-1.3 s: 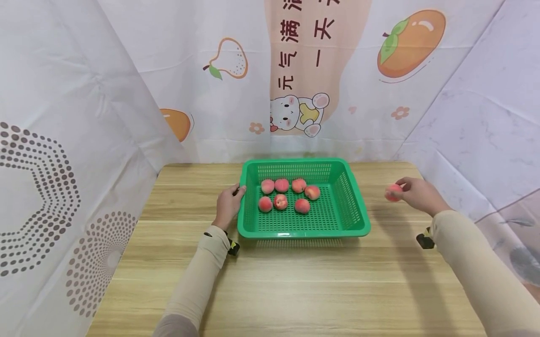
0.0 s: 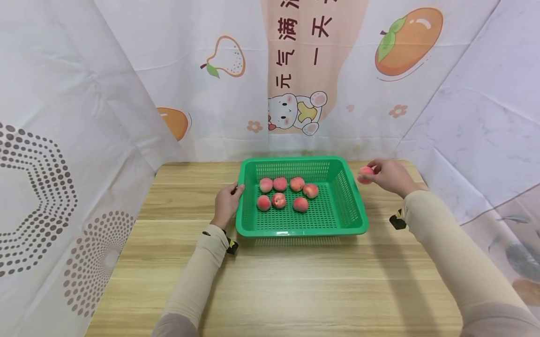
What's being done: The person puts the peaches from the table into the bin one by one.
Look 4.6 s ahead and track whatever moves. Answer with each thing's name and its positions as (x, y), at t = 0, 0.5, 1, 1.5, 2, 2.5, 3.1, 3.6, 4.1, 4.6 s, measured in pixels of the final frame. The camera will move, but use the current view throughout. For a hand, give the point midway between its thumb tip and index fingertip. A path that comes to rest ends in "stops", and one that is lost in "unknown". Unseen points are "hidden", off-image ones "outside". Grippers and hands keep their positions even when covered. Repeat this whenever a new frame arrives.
pink peach: (365, 175) (356, 173) (344, 175) (335, 182) (330, 187) (324, 193) (323, 196) (321, 199) stops
right hand: (370, 173) (360, 172) (348, 175) (339, 181) (334, 187) (327, 192) (327, 196) (326, 201) stops

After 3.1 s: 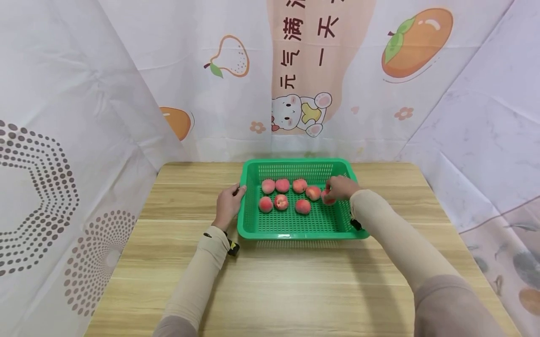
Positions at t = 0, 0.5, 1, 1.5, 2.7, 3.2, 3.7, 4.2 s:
right hand: (331, 198) (329, 203) (329, 205) (328, 205) (329, 190) (329, 185) (339, 177) (352, 166)

